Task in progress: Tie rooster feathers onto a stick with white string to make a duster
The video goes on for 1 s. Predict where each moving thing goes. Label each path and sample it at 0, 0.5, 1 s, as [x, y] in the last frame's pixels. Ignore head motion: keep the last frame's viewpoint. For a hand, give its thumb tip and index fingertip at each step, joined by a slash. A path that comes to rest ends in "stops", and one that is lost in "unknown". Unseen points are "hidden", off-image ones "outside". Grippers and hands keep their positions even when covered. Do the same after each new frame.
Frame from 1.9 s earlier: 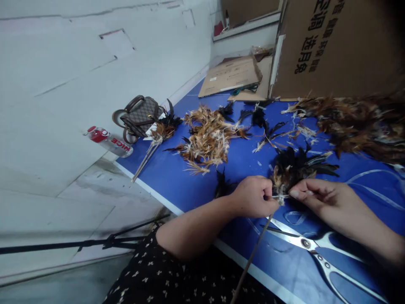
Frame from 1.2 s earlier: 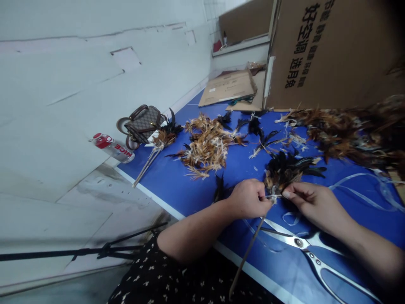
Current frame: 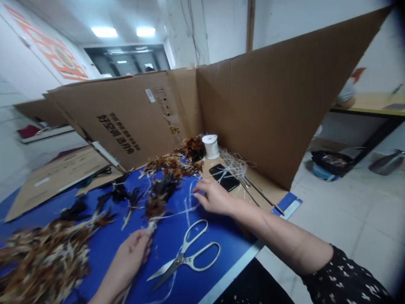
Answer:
full black and brown feather duster: [153, 224] [24, 198] [45, 170]
length of white string: [189, 203] [164, 202] [114, 254]
left hand: [159, 229]/[152, 238] [51, 195]/[60, 202] [40, 177]/[68, 177]
right hand: [195, 196]/[193, 196] [212, 189]/[211, 190] [184, 190]/[184, 184]

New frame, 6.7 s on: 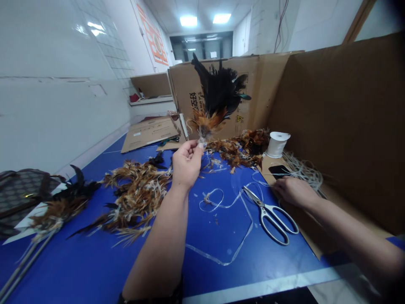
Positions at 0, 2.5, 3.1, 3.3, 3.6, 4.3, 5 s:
full black and brown feather duster: [202, 139] [194, 145] [241, 168] [240, 168] [239, 169] [243, 172] [172, 151]
left hand: [207, 144]/[203, 144] [201, 145]/[200, 148] [239, 172]/[242, 172] [238, 172]/[238, 171] [237, 173]/[237, 171] [246, 174]/[240, 174] [179, 147]/[184, 158]
right hand: [274, 187]/[275, 189] [209, 227]/[197, 226] [249, 169]/[244, 170] [246, 177]/[245, 181] [244, 176]/[247, 172] [251, 172]/[251, 173] unknown

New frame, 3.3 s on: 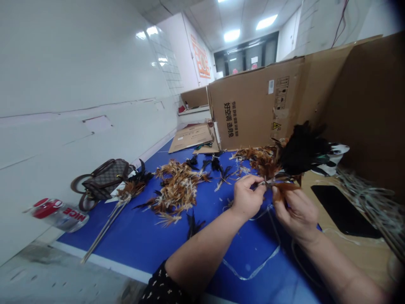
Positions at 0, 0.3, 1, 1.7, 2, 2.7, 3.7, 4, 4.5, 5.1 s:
full black and brown feather duster: [268, 182] [267, 182] [272, 186] [202, 157] [156, 157] [138, 164] [266, 137] [274, 141] outside outside
left hand: [266, 185]/[266, 184] [265, 186]/[265, 184] [275, 188]/[268, 188] [208, 155]/[212, 164] [160, 159]/[160, 167] [151, 166]/[147, 170] [264, 139]/[268, 147] [274, 145]/[278, 153] [260, 145]/[268, 144] [285, 163]/[289, 165]
right hand: [274, 192]/[273, 196] [273, 190]/[276, 187] [281, 188]/[282, 189] unknown

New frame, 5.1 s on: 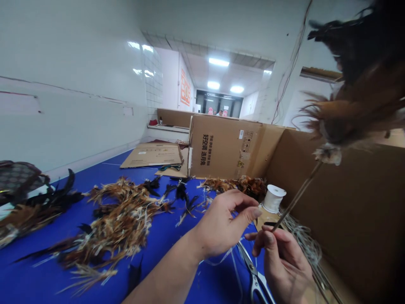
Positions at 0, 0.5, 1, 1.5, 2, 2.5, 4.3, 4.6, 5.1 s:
full black and brown feather duster: [328, 154] [246, 164] [242, 174] [241, 174] [244, 180] [244, 180] [140, 248] stops
sparse black and brown feather duster: [13, 231] [13, 231] [13, 231] [13, 231] [13, 231] [13, 231] [13, 231] [13, 231] outside
left hand: [261, 208]/[262, 209] [248, 192]/[252, 199] [245, 194]/[240, 204] [243, 184]/[245, 187] [248, 189]/[250, 192] [247, 191]/[249, 193] [87, 248]/[91, 257] outside outside
right hand: [266, 236]/[265, 230] [236, 237]/[233, 239] [228, 239]/[220, 241] [226, 241]/[220, 243] [226, 243]/[219, 254] [226, 243]/[218, 253] outside outside outside

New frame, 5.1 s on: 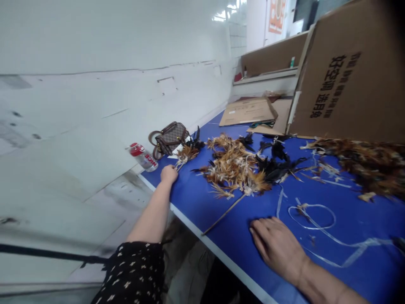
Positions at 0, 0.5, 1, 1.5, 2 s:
sparse black and brown feather duster: [182, 161] [171, 144] [250, 165] [300, 164] [297, 162]
left hand: [177, 169]/[176, 170] [172, 153]/[174, 154] [251, 177]/[255, 181] [260, 189]/[260, 190] [232, 204]/[233, 205]
right hand: [254, 230]/[251, 232] [251, 230]/[250, 230] [257, 225]/[252, 217] [271, 211]/[266, 215] [272, 209]/[267, 211]

